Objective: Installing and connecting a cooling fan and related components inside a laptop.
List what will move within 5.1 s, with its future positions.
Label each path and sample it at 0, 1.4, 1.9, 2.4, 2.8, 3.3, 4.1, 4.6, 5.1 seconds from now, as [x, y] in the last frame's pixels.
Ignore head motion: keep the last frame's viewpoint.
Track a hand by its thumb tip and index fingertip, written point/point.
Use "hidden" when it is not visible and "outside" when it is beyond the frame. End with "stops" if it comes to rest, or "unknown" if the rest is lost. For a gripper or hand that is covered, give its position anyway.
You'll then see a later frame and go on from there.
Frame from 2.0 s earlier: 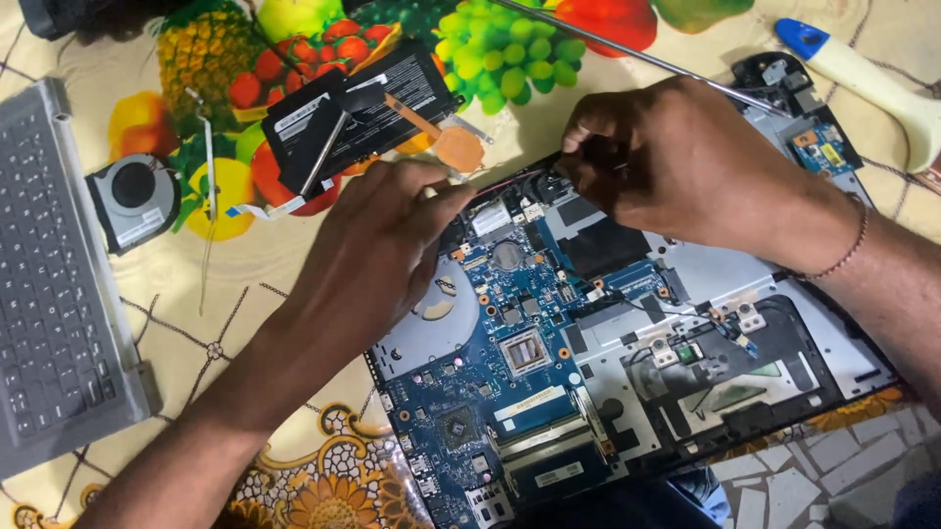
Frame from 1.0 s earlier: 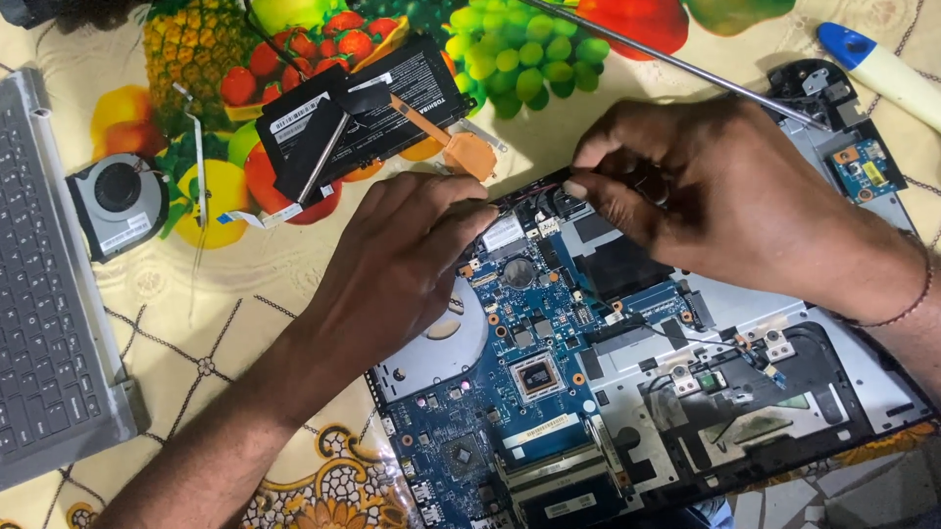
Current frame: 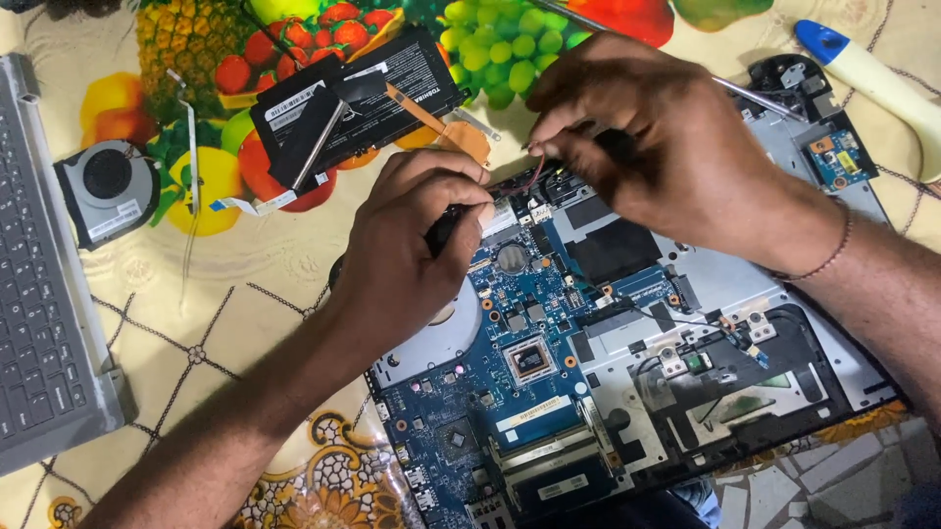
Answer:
thin red and black cable: [532, 172] [506, 191] [503, 181] [501, 185] [502, 185] [504, 200] [518, 185] [514, 186] [507, 188]
left hand: [481, 211]/[489, 201] [486, 216]/[489, 196] [483, 211]/[492, 198] [490, 211]/[496, 184] [491, 208]/[490, 195] [482, 208]/[476, 185] [482, 207]/[488, 163] [483, 207]/[490, 163] [485, 208]/[492, 173]
right hand: [543, 146]/[533, 139] [503, 183]/[499, 181] [529, 203]/[509, 188] [515, 209]/[496, 194] [518, 230]/[503, 204] [545, 215]/[534, 214] [579, 187]/[549, 182] [572, 199]/[540, 189] [528, 191]/[506, 179]

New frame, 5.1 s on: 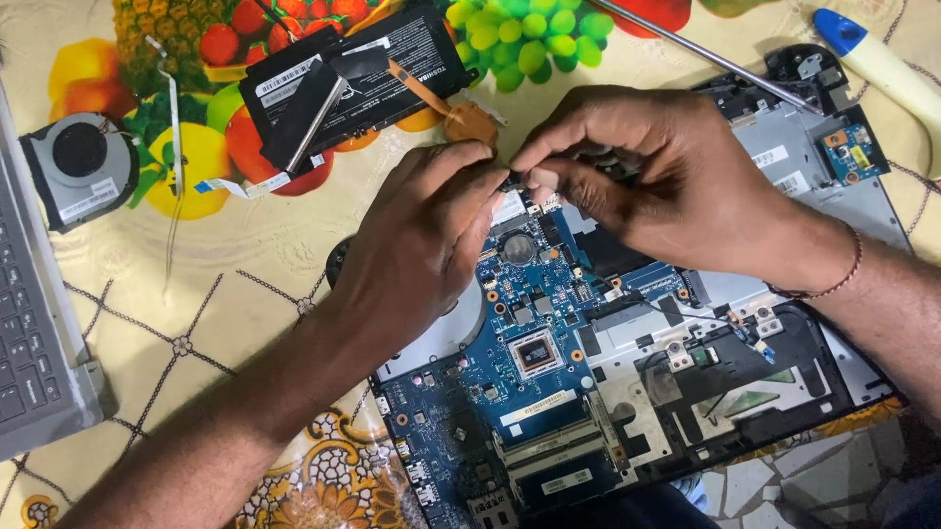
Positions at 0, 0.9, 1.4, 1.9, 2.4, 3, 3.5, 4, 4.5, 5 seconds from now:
thin red and black cable: [519, 178] [519, 189] [534, 172] [555, 172] [554, 173] [543, 178] [552, 171] [545, 180] [548, 176] [554, 173]
left hand: [494, 198]/[501, 161] [507, 196]/[507, 177] [476, 225]/[526, 196] [537, 183]/[566, 134] [544, 182]/[561, 115] [532, 191]/[537, 105] [550, 171]/[528, 99] [541, 170]/[523, 102] [534, 177]/[530, 120] [534, 170]/[552, 122]
right hand: [542, 181]/[519, 168] [552, 195]/[522, 189] [575, 182]/[547, 168] [581, 169]/[559, 159] [592, 175]/[558, 166] [581, 172]/[561, 172] [583, 170]/[571, 163] [557, 198]/[571, 187] [570, 196]/[577, 192] [590, 177]/[586, 183]

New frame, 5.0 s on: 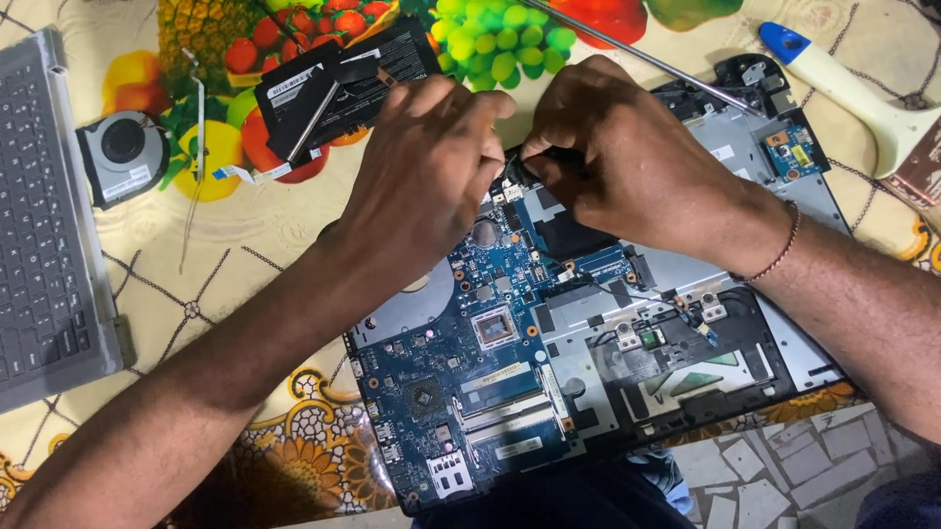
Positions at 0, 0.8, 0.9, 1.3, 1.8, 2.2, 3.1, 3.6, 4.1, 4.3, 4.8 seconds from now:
thin red and black cable: [512, 159] [517, 156] [516, 156] [511, 165] [493, 166] [473, 167] [477, 163] [468, 164] [483, 162] [488, 158] [499, 164]
left hand: [495, 156]/[509, 113] [513, 162]/[496, 105] [511, 163]/[497, 109] [503, 166]/[503, 112] [468, 173]/[486, 139] [445, 166]/[463, 161] [452, 176]/[467, 156] [437, 169]/[459, 161] [466, 158]/[473, 158] [474, 158]/[476, 154] [476, 151]/[470, 173]
right hand: [545, 163]/[539, 168] [525, 166]/[535, 167] [528, 172]/[541, 166] [522, 174]/[533, 170] [555, 176]/[547, 168] [569, 180]/[532, 156] [559, 215]/[525, 174] [571, 228]/[524, 172] [550, 225]/[523, 178] [555, 222]/[523, 174] [564, 220]/[537, 197]

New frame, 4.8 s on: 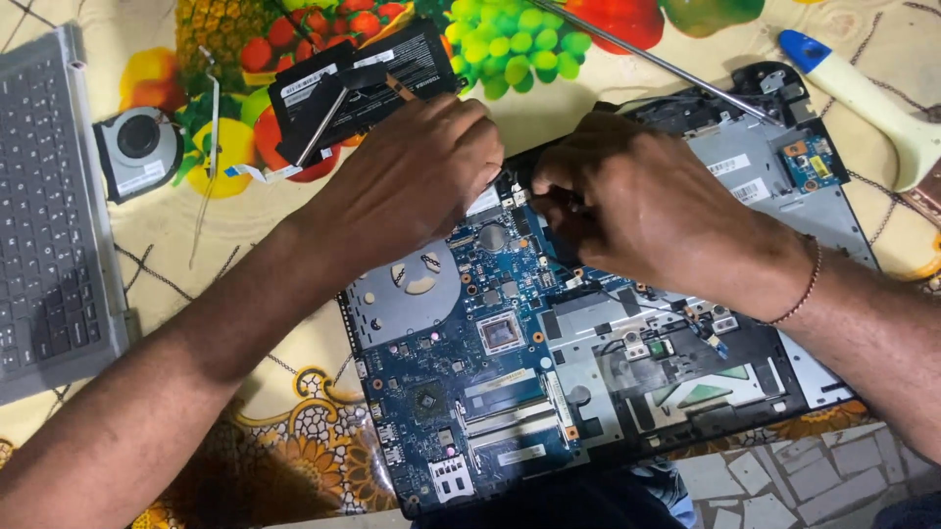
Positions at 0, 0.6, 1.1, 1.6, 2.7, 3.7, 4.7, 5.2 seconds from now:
thin red and black cable: [506, 168] [501, 165] [488, 168] [477, 173] [490, 169] [500, 167] stops
left hand: [483, 155]/[477, 176] [482, 158]/[488, 170] [469, 159]/[490, 152] [456, 164]/[464, 183] [433, 203]/[481, 158] [487, 169]/[477, 170] [483, 155]/[479, 158] [472, 162]/[475, 177]
right hand: [571, 225]/[543, 201] [565, 221]/[539, 197] [563, 222]/[541, 204] [579, 232]/[536, 194] [572, 211]/[556, 212] [590, 203]/[599, 218] [582, 221]/[562, 211] [602, 225]/[532, 207]

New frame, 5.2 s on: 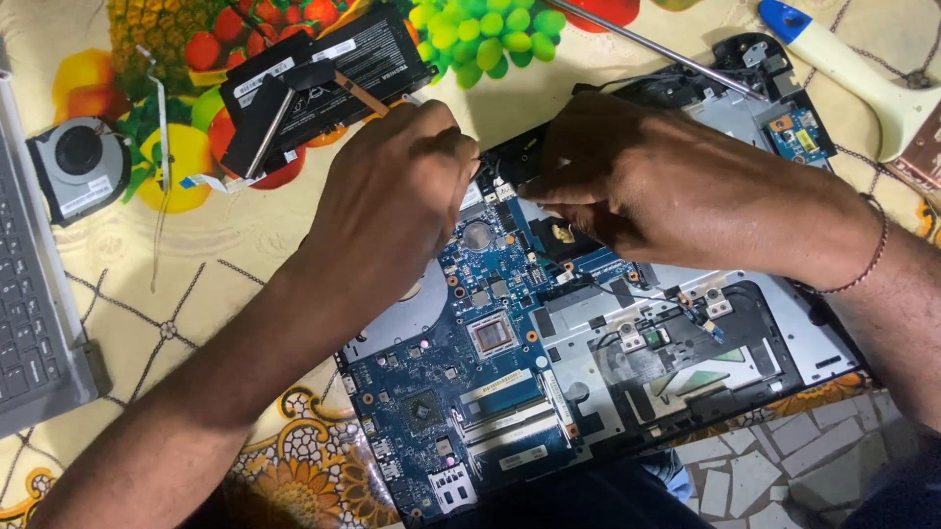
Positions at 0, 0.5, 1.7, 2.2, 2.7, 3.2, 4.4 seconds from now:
thin black and white wires: [556, 222] [540, 228] [523, 230] [513, 235] [509, 240] [500, 234] [509, 233]
left hand: [448, 159]/[453, 175] [464, 176]/[460, 166] [506, 240]/[459, 164] stops
right hand: [590, 218]/[516, 204] [555, 241]/[543, 242] [540, 253]/[530, 247] [531, 252]/[513, 246] [537, 253]/[511, 242] [536, 243]/[511, 229] [548, 249]/[509, 235]

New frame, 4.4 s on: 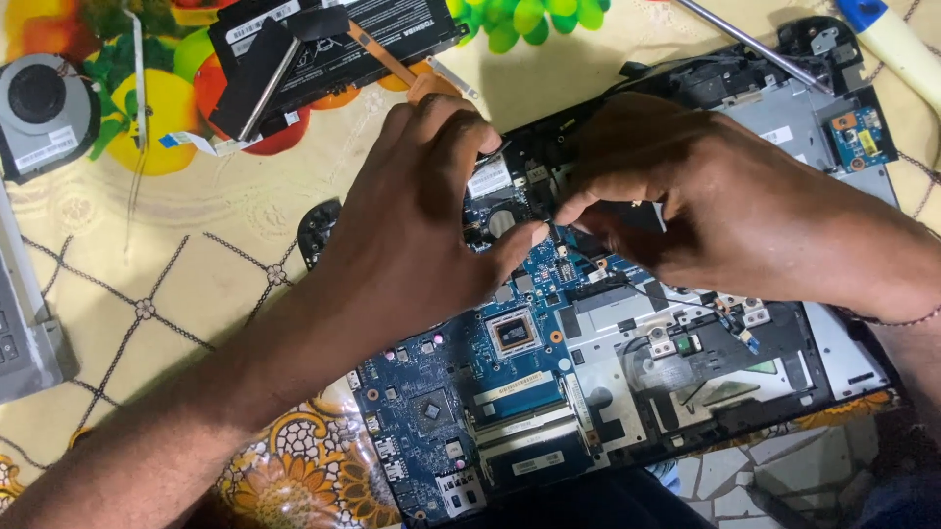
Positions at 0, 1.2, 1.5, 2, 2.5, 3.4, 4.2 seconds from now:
right hand: [588, 244]/[548, 226] [581, 241]/[553, 189] [581, 241]/[552, 192] [570, 228]/[546, 199] [599, 244]/[553, 223] [560, 242]/[557, 236] [563, 246]/[549, 232]

